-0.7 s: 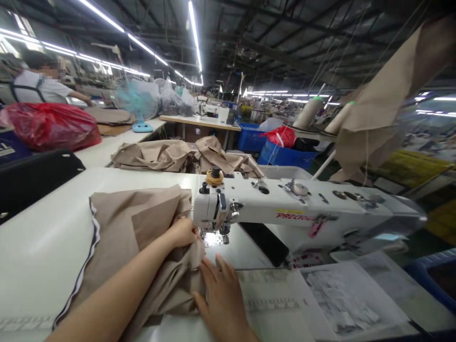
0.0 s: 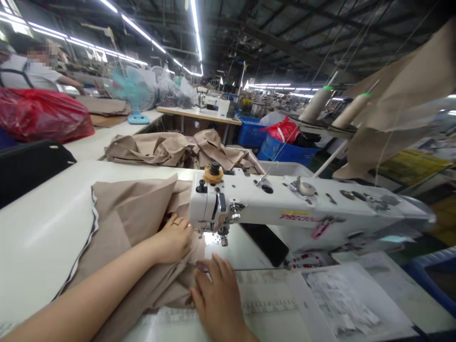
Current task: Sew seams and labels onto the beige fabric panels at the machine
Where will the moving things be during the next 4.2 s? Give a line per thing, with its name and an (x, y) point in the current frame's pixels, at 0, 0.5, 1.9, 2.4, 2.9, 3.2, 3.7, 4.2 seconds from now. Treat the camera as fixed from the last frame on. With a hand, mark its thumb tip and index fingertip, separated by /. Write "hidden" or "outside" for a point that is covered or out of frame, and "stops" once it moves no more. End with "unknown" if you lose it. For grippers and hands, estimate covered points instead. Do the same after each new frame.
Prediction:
beige fabric panel with zipper edge: (135, 242) (130, 232) (143, 209) (98, 236) (7, 318) outside (25, 317) (31, 308)
right hand: (194, 286)/(194, 272) (202, 283)/(194, 277) (207, 258)/(199, 245) (187, 274)/(172, 265) (161, 284)/(155, 299) outside (190, 315)/(173, 296) (185, 313)/(177, 311)

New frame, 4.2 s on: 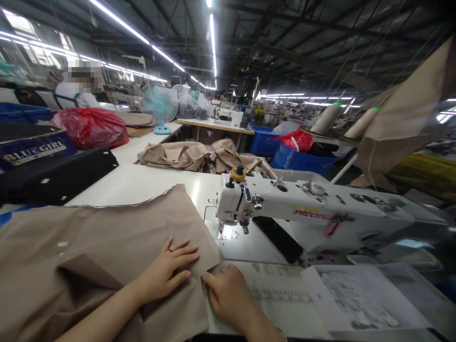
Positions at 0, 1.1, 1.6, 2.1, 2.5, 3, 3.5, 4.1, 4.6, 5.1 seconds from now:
beige fabric panel with zipper edge: (110, 261) (112, 270) (107, 274) (107, 275) (110, 274) (109, 272) (158, 258) (149, 248) (152, 244) (149, 237)
left hand: (190, 274)/(200, 258) (155, 249)/(154, 260) (153, 255)/(152, 265) (152, 261)/(153, 268) (152, 259)/(150, 269) (148, 270)/(155, 277) (237, 252)/(237, 257) (216, 228)/(215, 229) (218, 226)/(218, 220) (218, 262)/(225, 261)
right hand: (212, 287)/(206, 285) (193, 277)/(200, 296) (194, 280)/(203, 300) (193, 281)/(203, 296) (195, 278)/(204, 293) (195, 291)/(182, 292) (233, 292)/(227, 280) (216, 269)/(215, 254) (216, 264)/(216, 248) (221, 271)/(218, 260)

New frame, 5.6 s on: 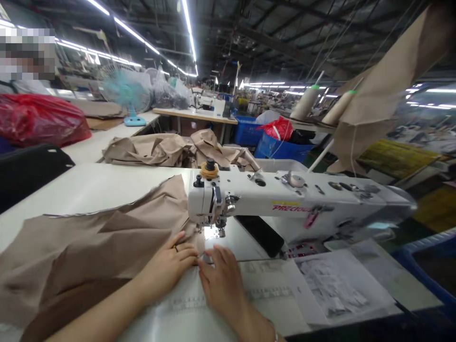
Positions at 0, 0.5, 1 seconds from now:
beige fabric panel with zipper edge: (103, 249) (111, 232) (113, 229)
left hand: (192, 268)/(200, 268) (189, 236)/(194, 243) (184, 239)/(192, 244)
right hand: (203, 269)/(197, 264) (206, 261)/(196, 258) (206, 259)/(197, 258)

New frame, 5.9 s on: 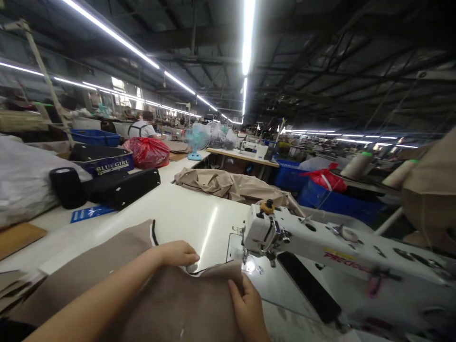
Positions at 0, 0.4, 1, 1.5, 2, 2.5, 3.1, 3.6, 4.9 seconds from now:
beige fabric panel with zipper and pocket: (150, 294) (165, 296) (156, 291) (152, 267) (164, 266) (152, 269) (167, 264) (169, 259) (168, 264)
left hand: (199, 258)/(196, 265) (191, 278)/(193, 278) (178, 267)/(166, 279) (201, 259)/(204, 247) (188, 232)/(192, 240) (211, 265)/(215, 247) (231, 251)/(232, 236) (230, 246)/(225, 247) (236, 243)/(226, 246)
right hand: (231, 279)/(229, 277) (237, 278)/(238, 264) (222, 302)/(223, 279) (229, 263)/(229, 278) (207, 297)/(206, 268) (225, 275)/(217, 272) (234, 298)/(229, 293) (228, 296)/(227, 299) (236, 283)/(242, 285)

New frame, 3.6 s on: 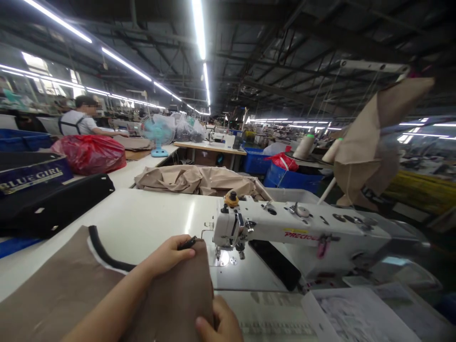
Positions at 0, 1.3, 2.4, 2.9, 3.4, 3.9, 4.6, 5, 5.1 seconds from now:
beige fabric panel with zipper and pocket: (118, 294) (114, 305) (148, 276) (147, 272) (150, 269) (136, 294) (135, 324) stops
left hand: (196, 253)/(193, 255) (202, 249)/(192, 254) (212, 238)/(213, 234) (218, 235)/(215, 230) (208, 239)/(210, 227) outside outside outside outside
right hand: (199, 310)/(200, 311) (207, 292)/(214, 291) (219, 272)/(216, 272) (222, 268)/(218, 265) (222, 269)/(219, 262) outside outside outside outside

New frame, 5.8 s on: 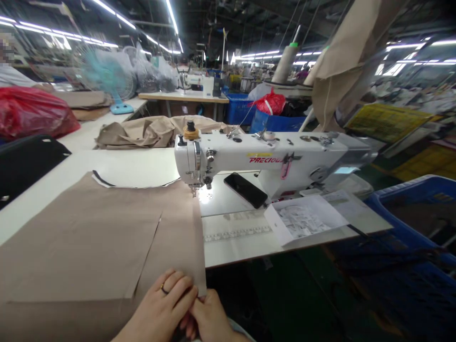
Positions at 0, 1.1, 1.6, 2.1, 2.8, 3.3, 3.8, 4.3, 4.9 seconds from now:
beige fabric panel with zipper and pocket: (107, 256) (115, 224) (117, 209) (120, 194) (117, 182) (112, 190) (102, 238) (108, 234) (107, 233)
left hand: (192, 306)/(199, 294) (187, 259)/(192, 263) (186, 230)/(191, 236) (188, 212)/(193, 214) (189, 193)/(191, 199) (143, 184)/(142, 175) (158, 229)/(159, 231) (186, 219)/(184, 215) (184, 216)/(185, 208)

